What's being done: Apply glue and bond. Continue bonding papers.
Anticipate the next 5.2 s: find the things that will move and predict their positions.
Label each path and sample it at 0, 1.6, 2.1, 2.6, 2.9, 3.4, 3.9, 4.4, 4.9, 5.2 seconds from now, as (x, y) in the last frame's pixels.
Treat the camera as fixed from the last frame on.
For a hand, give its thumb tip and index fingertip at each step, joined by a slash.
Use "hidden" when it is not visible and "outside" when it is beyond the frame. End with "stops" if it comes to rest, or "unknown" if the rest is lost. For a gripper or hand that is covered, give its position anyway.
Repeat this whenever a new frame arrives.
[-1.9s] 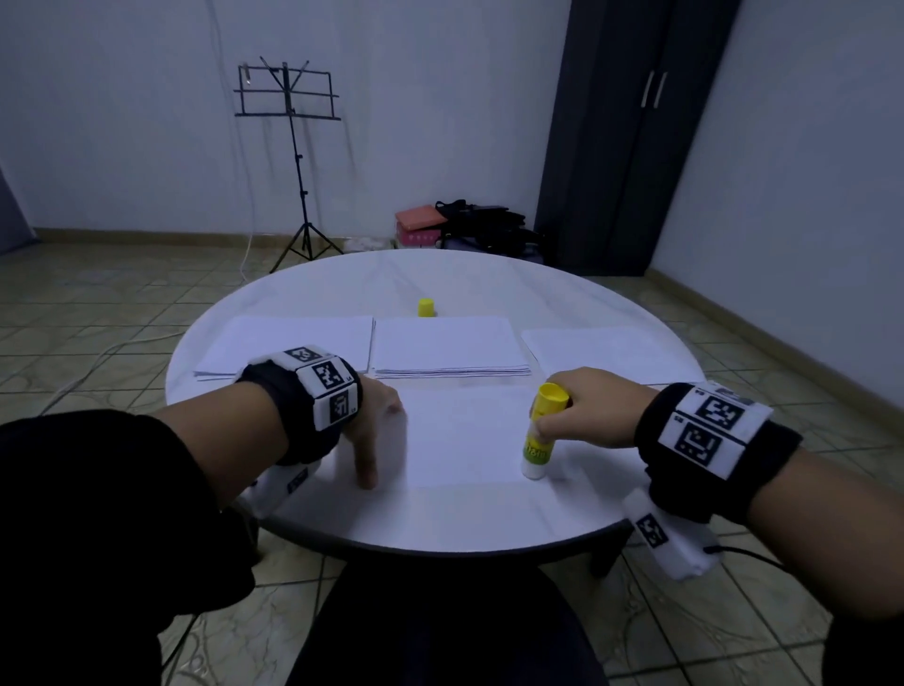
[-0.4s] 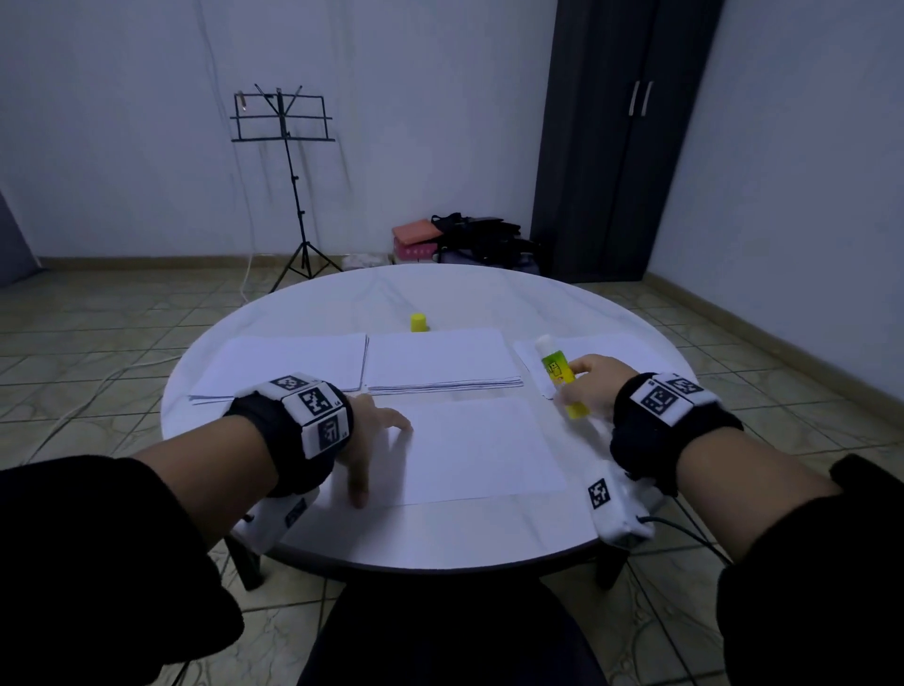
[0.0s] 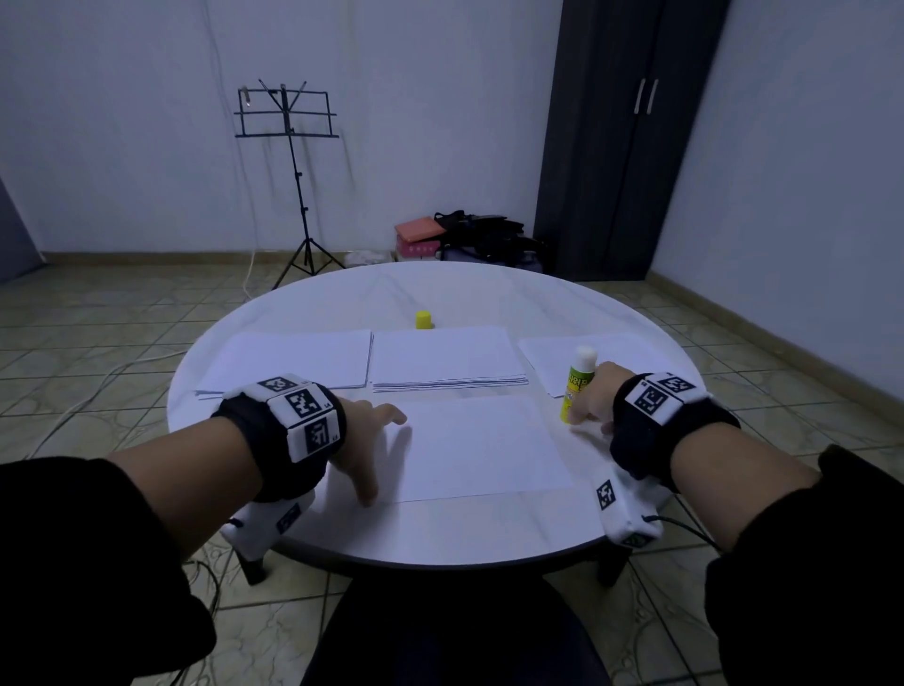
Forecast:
white paper sheet: (291, 358) (298, 361) (286, 352) (284, 351) (282, 348) (293, 340) (339, 325) (450, 392) (458, 438) (460, 439)
left hand: (373, 499)/(401, 414) (253, 382)/(244, 312) (244, 360)/(216, 368) (248, 352)/(239, 357) (238, 353)/(239, 353) (242, 357)/(248, 361) (283, 362)/(284, 355) (368, 441)/(374, 425) (384, 479)/(386, 453) (381, 482)/(385, 458)

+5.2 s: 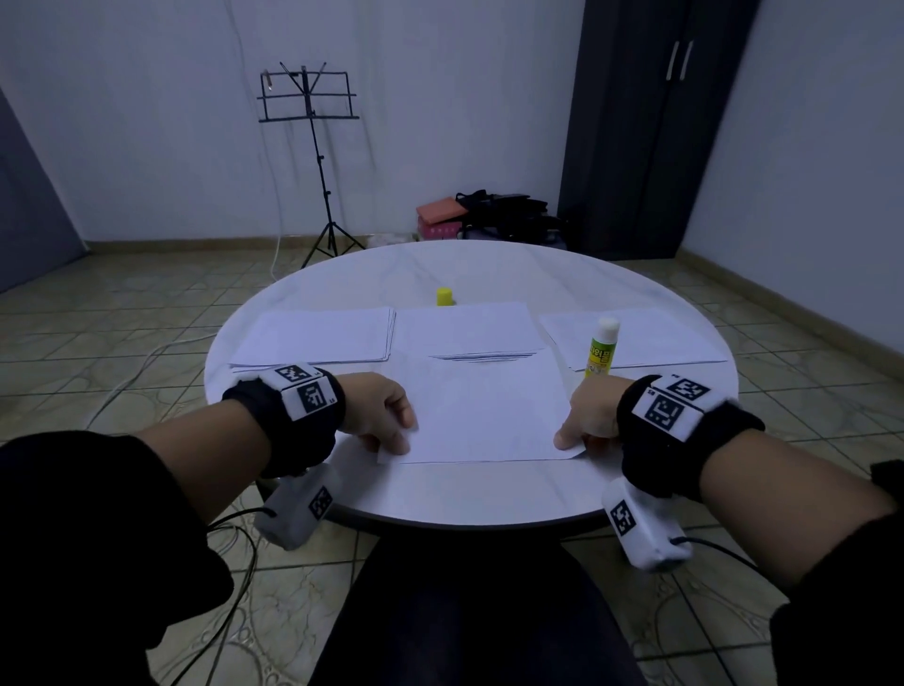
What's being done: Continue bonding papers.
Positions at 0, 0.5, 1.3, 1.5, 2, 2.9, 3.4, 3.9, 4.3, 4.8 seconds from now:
white paper sheet: (480, 407) (477, 408) (484, 408) (485, 407) (481, 409) (482, 413) (504, 422) (486, 415) (466, 417) (445, 431)
left hand: (404, 449)/(408, 426) (406, 451)/(407, 427) (409, 455)/(411, 431) (408, 455)/(410, 432) (408, 455)/(410, 432) (405, 454)/(403, 429) (556, 438)/(526, 400) (412, 458)/(415, 394) (407, 462)/(411, 389) (380, 467)/(399, 389)
right hand: (552, 444)/(581, 433) (569, 446)/(582, 443) (568, 446)/(584, 436) (561, 440)/(592, 431) (568, 445)/(594, 427) (574, 443)/(562, 405) (573, 445)/(561, 400) (578, 443)/(567, 400) (517, 436)/(501, 422) (467, 463)/(448, 393)

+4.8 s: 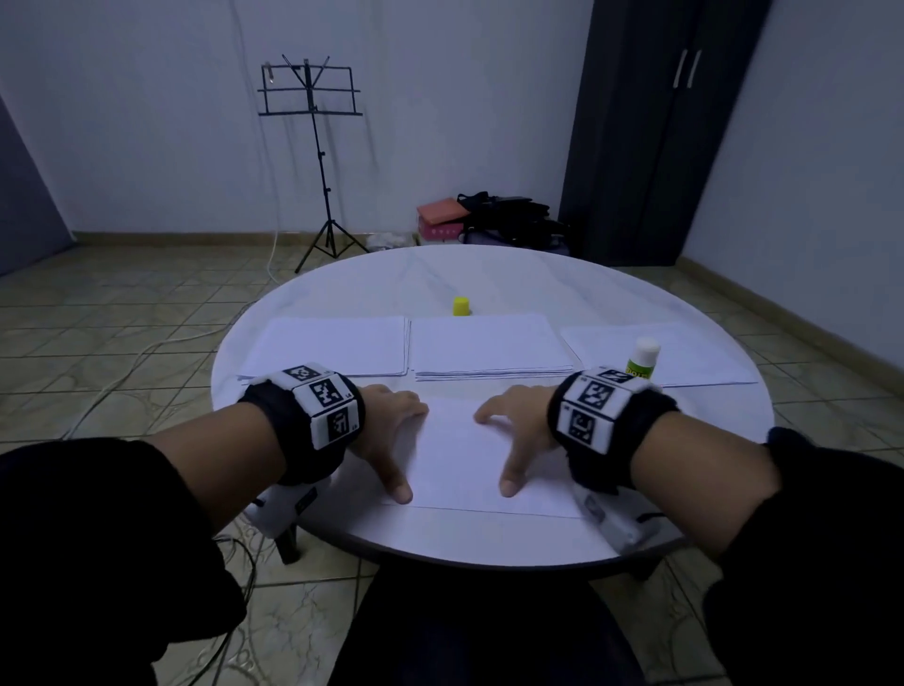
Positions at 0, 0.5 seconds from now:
white paper sheet: (473, 455) (500, 455)
left hand: (406, 494)/(420, 407) (394, 501)/(419, 388)
right hand: (501, 493)/(474, 413) (606, 519)/(558, 418)

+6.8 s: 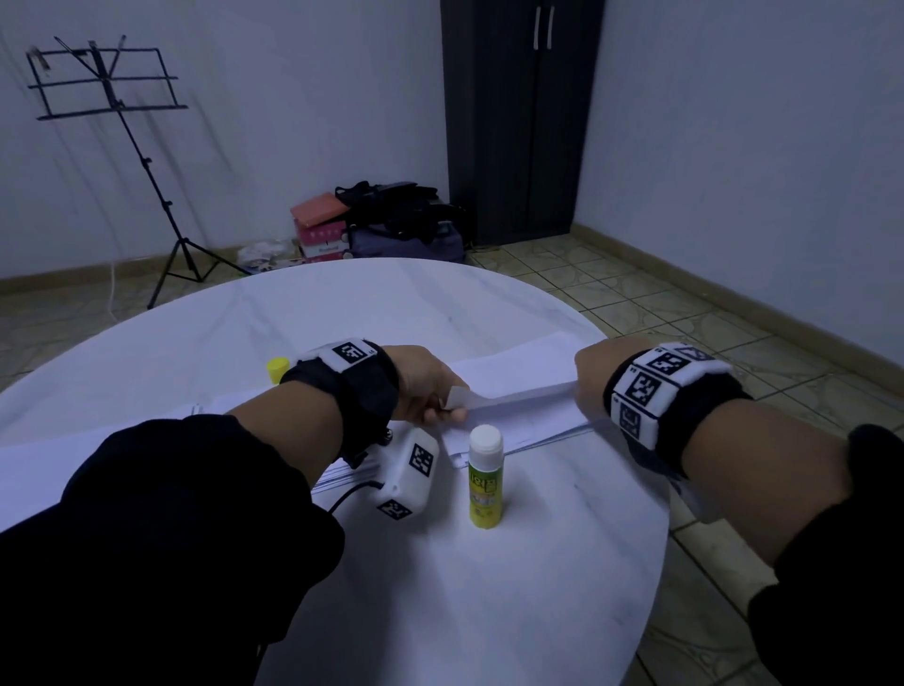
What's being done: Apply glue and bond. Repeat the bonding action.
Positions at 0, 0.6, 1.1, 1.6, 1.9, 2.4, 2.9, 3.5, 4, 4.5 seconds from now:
yellow glue stick: (486, 478) (486, 478) (486, 478) (486, 477) (471, 483) (230, 504) (250, 514) (187, 570) outside (429, 611)
white paper sheet: (520, 371) (523, 377) (416, 383) (329, 521) (334, 578) (314, 610) stops
left hand: (440, 409)/(465, 407) (456, 401)/(467, 398) (330, 404)/(341, 365) (189, 621)/(238, 567) outside/(231, 589) outside/(216, 621) outside/(190, 644) outside/(169, 588) outside/(196, 582) outside/(222, 601)
right hand: (591, 408)/(593, 395) (558, 398)/(580, 407) (558, 485)/(575, 420) (477, 516)/(494, 489) (460, 502)/(480, 498) (198, 502)/(238, 507) (222, 515)/(262, 492) (157, 569)/(198, 551) outside (407, 611)/(435, 588)

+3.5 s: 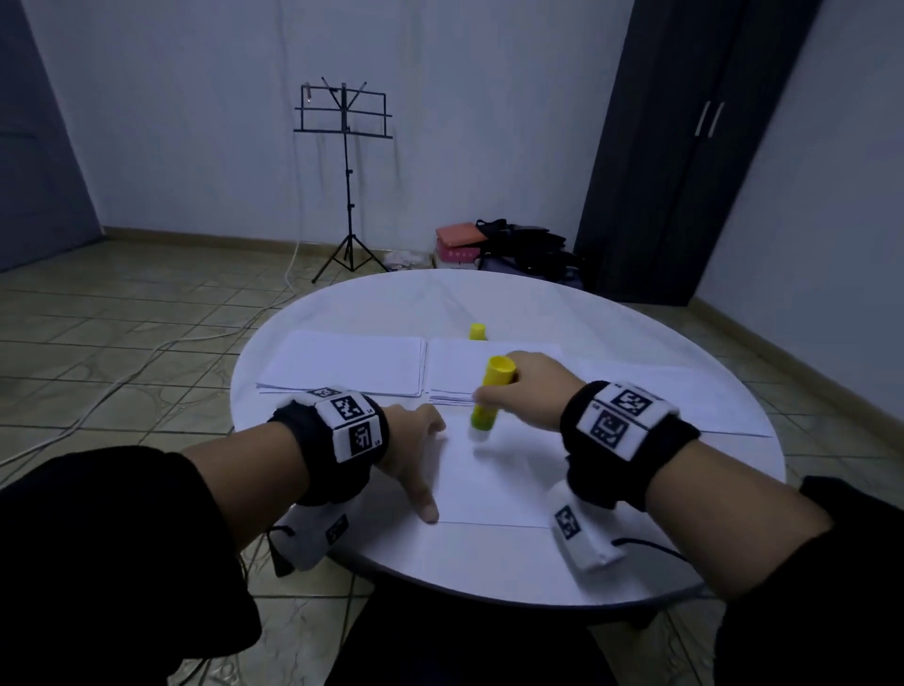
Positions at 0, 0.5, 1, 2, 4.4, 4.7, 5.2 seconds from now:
yellow glue stick: (489, 397) (468, 466) (621, 465) (636, 433) (642, 421) stops
white paper sheet: (346, 364) (346, 364) (346, 364) (346, 364) (340, 351) (345, 358) (351, 345)
left hand: (436, 514)/(436, 423) (431, 519)/(449, 427) (429, 521)/(459, 445) (431, 524)/(461, 446) (297, 355)/(271, 360) (299, 343)/(296, 348) (286, 357)/(285, 356)
right hand: (476, 391)/(494, 391) (455, 460)/(479, 458) (610, 459)/(623, 458) (654, 460)/(646, 438) (390, 390)/(414, 397) (328, 402)/(379, 381) (411, 337)/(408, 333)

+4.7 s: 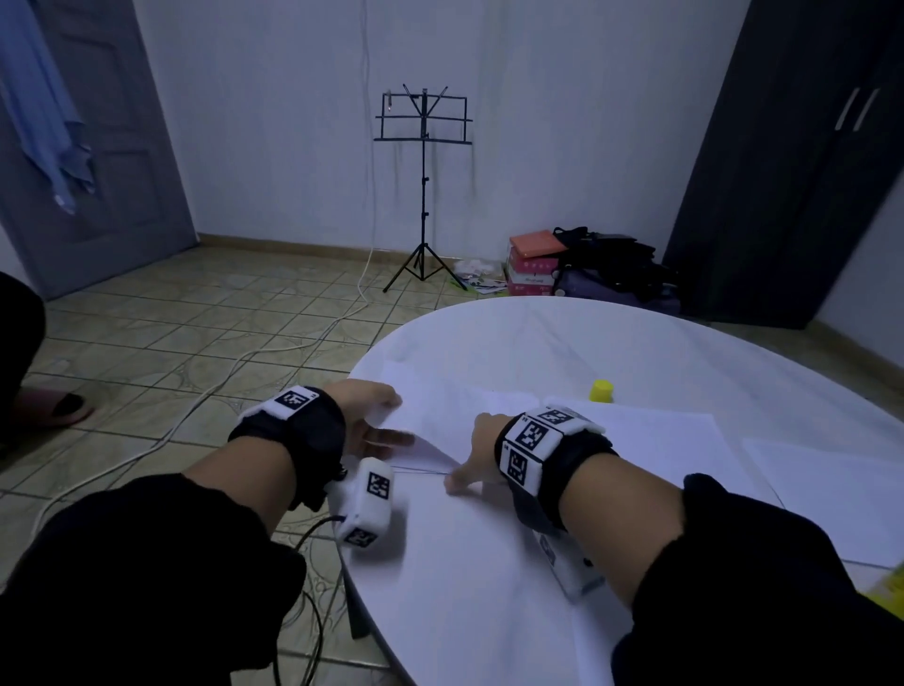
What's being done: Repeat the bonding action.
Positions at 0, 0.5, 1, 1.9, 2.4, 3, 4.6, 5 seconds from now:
white paper sheet: (445, 417) (454, 404) (491, 411) (752, 647) (736, 646) (735, 648) (710, 625) (702, 626)
left hand: (398, 405)/(392, 406) (382, 418)/(382, 419) (429, 417)/(417, 420) (609, 666)/(621, 633) (604, 670)/(610, 622) (606, 677)/(605, 614) (604, 680)/(604, 615) (562, 647)/(569, 594)
right hand: (435, 488)/(490, 456) (537, 410)/(529, 401) (586, 398)/(578, 399) outside outside outside outside/(872, 666) outside/(845, 660)

